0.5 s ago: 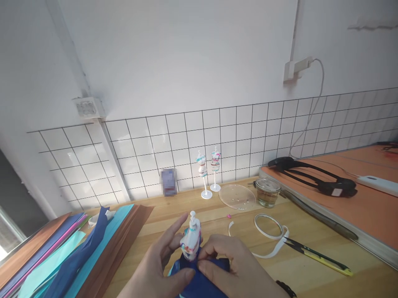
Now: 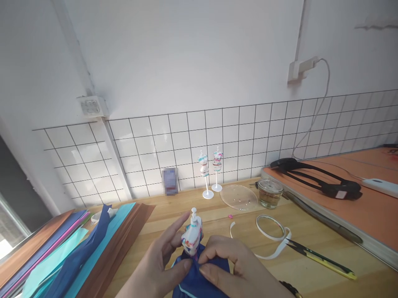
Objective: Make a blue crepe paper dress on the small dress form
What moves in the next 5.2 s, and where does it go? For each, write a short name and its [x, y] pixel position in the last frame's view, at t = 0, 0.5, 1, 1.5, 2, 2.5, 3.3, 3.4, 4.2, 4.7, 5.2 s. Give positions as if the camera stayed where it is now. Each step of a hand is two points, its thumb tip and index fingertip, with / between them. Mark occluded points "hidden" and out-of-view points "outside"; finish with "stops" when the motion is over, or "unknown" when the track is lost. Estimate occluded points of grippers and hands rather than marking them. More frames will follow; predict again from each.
small dress form with blue tiered skirt: [192, 260] [194, 262] [194, 261] [192, 261] [193, 261] [193, 261] [191, 263] [191, 263] [191, 256] [183, 246] [184, 248]
left hand: [194, 258]/[188, 213] [197, 264]/[192, 216] [197, 261]/[190, 216] [191, 261]/[187, 215] [188, 263]/[185, 216] [198, 263]/[191, 215] [185, 263]/[186, 216] [184, 263]/[186, 215] [192, 249]/[186, 213] [188, 232]/[177, 213] [192, 238]/[188, 220]
right hand: [201, 267]/[195, 271] [201, 261]/[199, 266] [202, 261]/[199, 264] [203, 263]/[198, 269] [200, 259]/[196, 263] [201, 258]/[198, 261] [201, 263]/[196, 270] [200, 266]/[195, 274] [201, 253]/[200, 254] [202, 260]/[192, 266] [198, 273]/[190, 287]

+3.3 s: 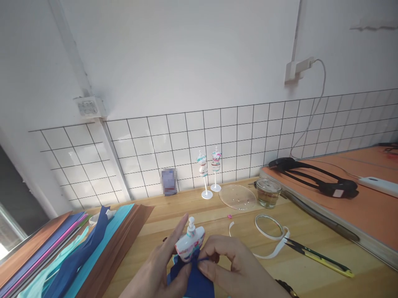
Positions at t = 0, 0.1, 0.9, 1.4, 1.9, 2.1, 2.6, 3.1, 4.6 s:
small dress form with blue tiered skirt: [190, 264] [190, 264] [190, 258] [182, 248] [182, 249] [184, 249] [180, 244] [181, 244] [192, 261]
left hand: [184, 264]/[185, 216] [183, 265]/[185, 216] [191, 250]/[185, 214] [186, 233]/[175, 214] [191, 239]/[187, 221] [191, 238]/[189, 224] [182, 227]/[186, 231] [186, 229]/[188, 226] [198, 256]/[191, 217]
right hand: [200, 264]/[195, 271] [199, 267]/[194, 276] [200, 254]/[199, 255] [201, 261]/[191, 267] [197, 274]/[189, 289] [197, 274]/[189, 285] [212, 248]/[203, 247] [198, 284]/[191, 291] [197, 267]/[201, 256]

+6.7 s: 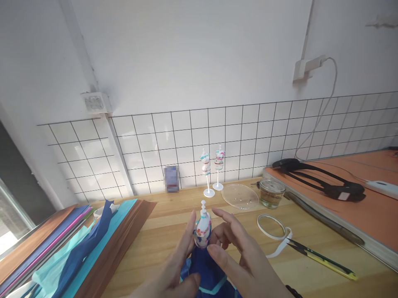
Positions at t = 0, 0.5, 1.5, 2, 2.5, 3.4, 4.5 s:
small dress form with blue tiered skirt: [202, 253] [218, 255] [222, 241] [221, 240] [229, 236] [228, 239] [224, 242]
left hand: [201, 276]/[196, 212] [205, 251]/[204, 216] unknown
right hand: [210, 244]/[209, 213] [220, 230]/[213, 222] [222, 211]/[214, 217] [223, 210]/[221, 224] [234, 205]/[222, 205] [233, 206]/[220, 204] [229, 210]/[217, 204]

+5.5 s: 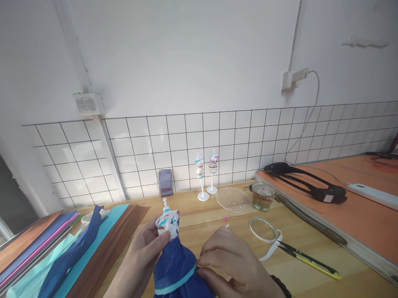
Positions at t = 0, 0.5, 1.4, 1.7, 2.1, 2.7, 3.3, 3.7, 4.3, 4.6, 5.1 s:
small dress form with blue tiered skirt: [172, 246] [173, 246] [157, 228] [162, 228] [162, 226] [166, 232] [168, 231] [166, 233] [169, 232] [166, 232] [165, 240]
blue crepe paper strip with turquoise trim: [256, 288] [256, 288] [256, 288] [256, 288] [256, 288] [256, 288] [256, 288] [256, 288] outside outside outside
left hand: [172, 227]/[178, 216] [172, 228]/[177, 213] [156, 214]/[152, 205] [160, 214]/[155, 201] [161, 214]/[158, 201] [167, 222]/[162, 202] [169, 221]/[159, 201] [166, 219]/[157, 200] [169, 221]/[162, 200] [169, 221]/[155, 196] [172, 224]/[147, 196]
right hand: [203, 263]/[199, 268] [205, 259]/[197, 267] [205, 251]/[197, 254] [202, 253]/[195, 258] [200, 254]/[194, 261] [206, 245]/[199, 252] [205, 247]/[199, 255] [214, 233]/[208, 238] [248, 281]/[237, 277] [252, 288]/[246, 291] [238, 289]/[230, 291]

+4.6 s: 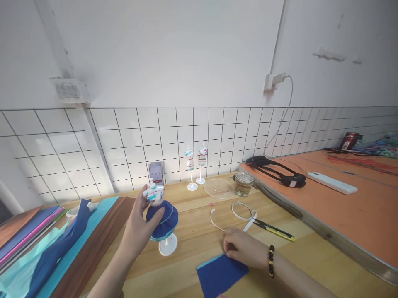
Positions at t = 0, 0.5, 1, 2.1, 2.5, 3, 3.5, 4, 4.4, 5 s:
small dress form with blue tiered skirt: [160, 215] [159, 221] [151, 225] stops
blue crepe paper strip with turquoise trim: [221, 273] [207, 276] [196, 269] [138, 216] [137, 207] [139, 205] [141, 202] [142, 204] [144, 204] [146, 205]
left hand: [162, 205]/[149, 184] [165, 207]/[140, 185] [143, 202]/[129, 184] [141, 210]/[145, 204] [140, 202]/[141, 207] [141, 201]/[139, 210] [143, 202]/[136, 211] [144, 201]/[139, 207] [146, 202]/[145, 203] [150, 202]/[147, 206]
right hand: [232, 254]/[227, 257] [221, 253]/[214, 255] [210, 236]/[208, 244] [172, 204]/[172, 206] [173, 200]/[172, 203] [174, 197]/[175, 207] [178, 195]/[176, 203] [179, 196]/[176, 203] [179, 194]/[174, 200] [181, 193]/[176, 197]

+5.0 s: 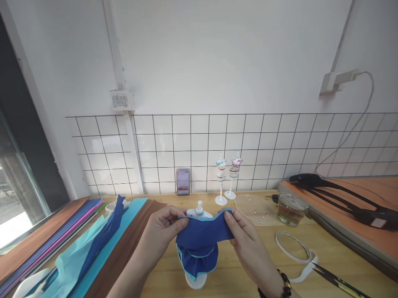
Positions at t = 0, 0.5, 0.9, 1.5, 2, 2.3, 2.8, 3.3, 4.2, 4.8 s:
small dress form with blue tiered skirt: [198, 248] [203, 263] [215, 272] [219, 272] [220, 273] [220, 273] [218, 275] [216, 279] [213, 282] [208, 282]
blue crepe paper strip with turquoise trim: [205, 231] [208, 242] [215, 249] [217, 249] [219, 250] [219, 250] [220, 260] [216, 267] [213, 270] [208, 267]
left hand: [191, 218]/[187, 220] [201, 227]/[197, 229] [208, 228]/[204, 233] [209, 228]/[204, 235] [210, 228]/[204, 235] [209, 229]/[204, 235] [212, 240]/[206, 241] [209, 246]/[204, 244] [210, 247]/[204, 245] [203, 234]/[200, 241]
right hand: [224, 212]/[216, 215] [225, 213]/[215, 215] [219, 221]/[219, 228] [217, 225]/[216, 228] [217, 226]/[216, 227] [216, 227]/[215, 226] [221, 230]/[217, 233] [220, 233]/[216, 239] [237, 243]/[212, 241] [217, 263]/[206, 239]

